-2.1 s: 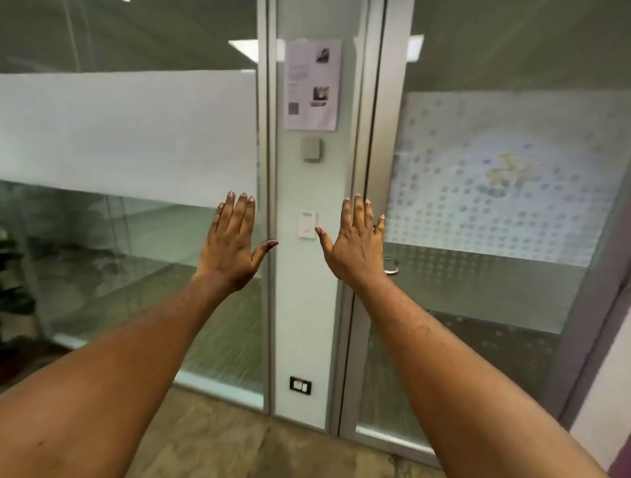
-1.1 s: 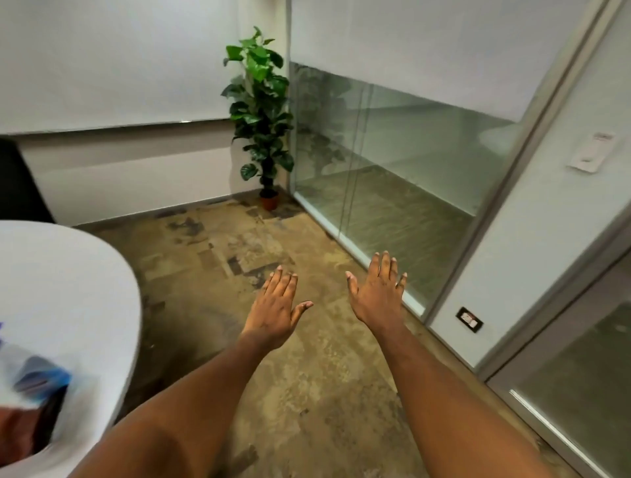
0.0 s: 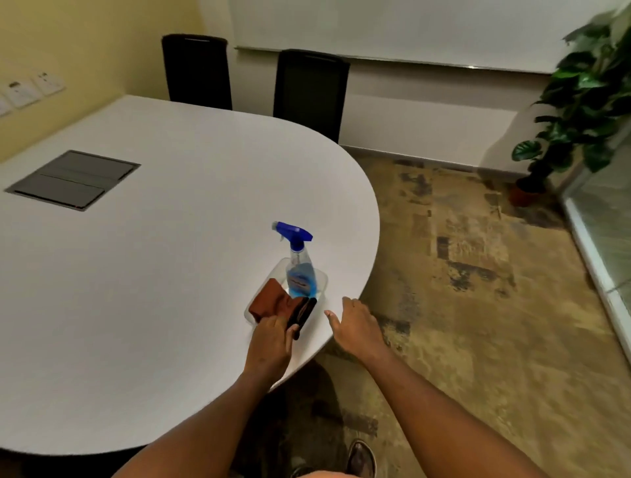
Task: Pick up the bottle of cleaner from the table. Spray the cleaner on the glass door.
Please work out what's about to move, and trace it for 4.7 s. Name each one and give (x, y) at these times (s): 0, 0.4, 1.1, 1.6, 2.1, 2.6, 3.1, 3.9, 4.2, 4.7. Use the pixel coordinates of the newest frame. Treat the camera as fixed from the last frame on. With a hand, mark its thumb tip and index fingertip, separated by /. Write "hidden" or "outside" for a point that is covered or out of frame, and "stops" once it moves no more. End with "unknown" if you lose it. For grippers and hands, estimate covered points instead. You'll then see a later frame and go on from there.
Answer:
spray bottle of blue cleaner: (300, 267) (300, 267) (299, 270) (299, 262) (329, 246) (452, 310) outside hidden hidden hidden
left hand: (293, 322)/(292, 327) (289, 298)/(284, 289) (270, 276)/(259, 267) (286, 269)/(274, 255) (336, 278)/(311, 232) (458, 364)/(450, 304) outside unknown
right hand: (327, 307)/(342, 300) (317, 291)/(326, 279) (282, 258)/(294, 245) (283, 242)/(295, 235) (311, 221)/(324, 221) (456, 294)/(465, 292) outside unknown

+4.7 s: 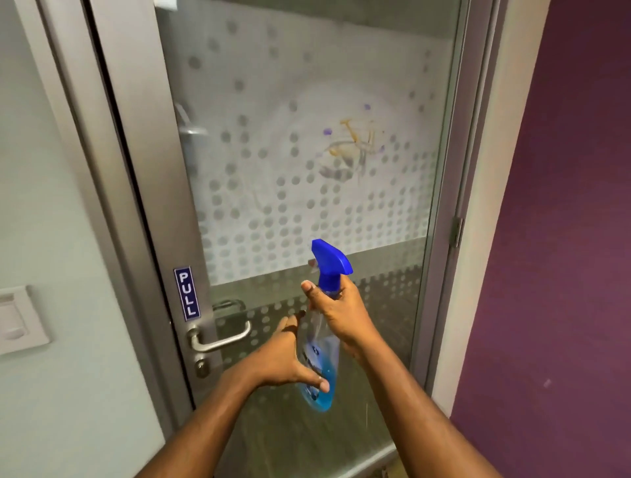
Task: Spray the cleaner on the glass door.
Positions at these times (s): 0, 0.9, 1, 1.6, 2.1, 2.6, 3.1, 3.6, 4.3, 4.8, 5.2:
spray bottle of blue cleaner: (322, 333) (370, 195) (366, 186) (356, 171) (357, 161) (359, 154) (368, 167) (393, 152) (401, 166) (402, 172) (401, 156)
left hand: (331, 385)/(307, 312) (320, 189)/(287, 114) stops
right hand: (301, 283)/(307, 270) (355, 142)/(355, 141) (353, 132)/(352, 133) (341, 114)/(345, 121) (341, 102)/(346, 111) (345, 93)/(348, 105) (349, 119)/(352, 121) (378, 101)/(384, 108) (384, 121)/(389, 123) (383, 123)/(388, 130) (380, 110)/(386, 113)

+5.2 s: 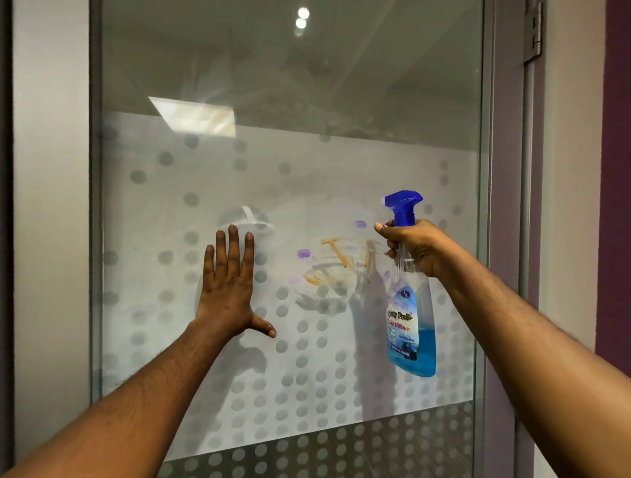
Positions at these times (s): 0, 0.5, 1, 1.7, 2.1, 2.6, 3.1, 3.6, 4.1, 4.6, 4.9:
spray bottle of blue cleaner: (409, 290) (402, 302) (378, 311) (382, 320) (425, 299) (414, 299) (378, 295) (375, 303) (283, 414) hidden hidden
left hand: (281, 334)/(243, 234) (281, 334)/(243, 233) (282, 333)/(243, 233) (283, 334)/(243, 232) (282, 333)/(244, 233) (282, 334)/(243, 233) (282, 333)/(242, 232) (281, 333)/(240, 233) (188, 377)/(167, 328) unknown
right hand: (375, 227)/(385, 231) (365, 243)/(377, 244) (344, 245)/(352, 249) (352, 254)/(362, 254) (393, 236)/(404, 237) (383, 235)/(396, 241) (346, 229)/(355, 233) (341, 237)/(355, 235) (242, 338)/(262, 329) unknown

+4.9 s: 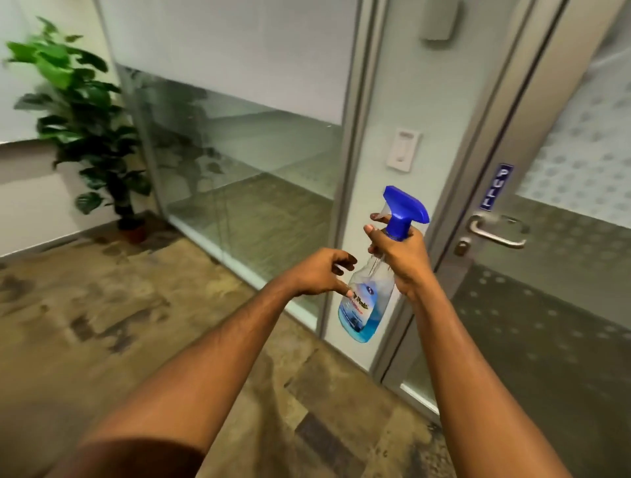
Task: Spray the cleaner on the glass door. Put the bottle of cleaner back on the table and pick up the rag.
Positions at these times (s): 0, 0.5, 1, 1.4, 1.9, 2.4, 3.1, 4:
spray bottle of blue cleaner: (377, 273) (215, 289) (57, 317) outside outside outside outside outside
left hand: (345, 298)/(348, 266) (192, 329)/(198, 297) (34, 351)/(33, 325) outside outside outside outside outside
right hand: (358, 229)/(364, 221) (166, 255)/(168, 243) outside outside outside outside outside outside

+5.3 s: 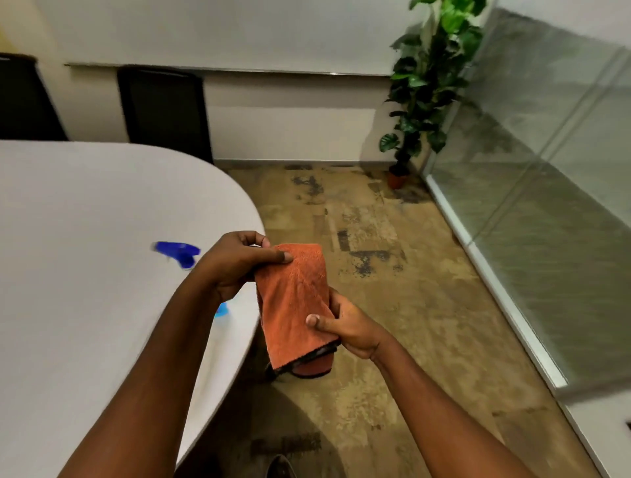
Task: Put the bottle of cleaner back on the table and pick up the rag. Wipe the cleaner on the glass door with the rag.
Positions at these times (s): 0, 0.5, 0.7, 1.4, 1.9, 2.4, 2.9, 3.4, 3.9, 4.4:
orange rag with black trim: (296, 307) (532, 385) outside outside outside hidden hidden hidden hidden hidden
left hand: (290, 259)/(273, 253) (511, 329)/(512, 357) outside outside outside unknown
right hand: (304, 315)/(303, 288) (558, 398)/(556, 374) outside outside outside unknown

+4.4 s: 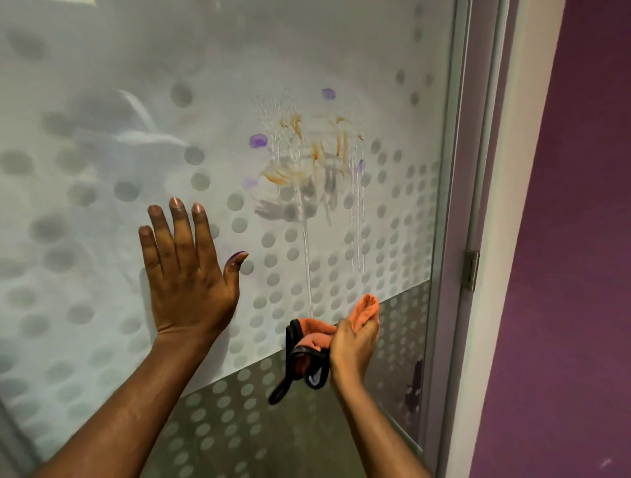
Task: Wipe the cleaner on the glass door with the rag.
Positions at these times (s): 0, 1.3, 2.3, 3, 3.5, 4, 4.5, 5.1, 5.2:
orange rag with black trim: (325, 340) (376, 214) (357, 100) (269, 127) (255, 185) (312, 120) (358, 214) (305, 289) (298, 246)
left hand: (238, 245)/(187, 203) (228, 151)/(183, 107) (234, 152)/(178, 101) (170, 168)/(98, 111) unknown
right hand: (346, 322)/(374, 303) (361, 207)/(399, 194) (334, 117)/(349, 62) (232, 176)/(235, 130) (251, 225)/(220, 203) (286, 142)/(290, 106) (341, 240)/(341, 212) (301, 308)/(280, 290) (299, 270)/(277, 250)

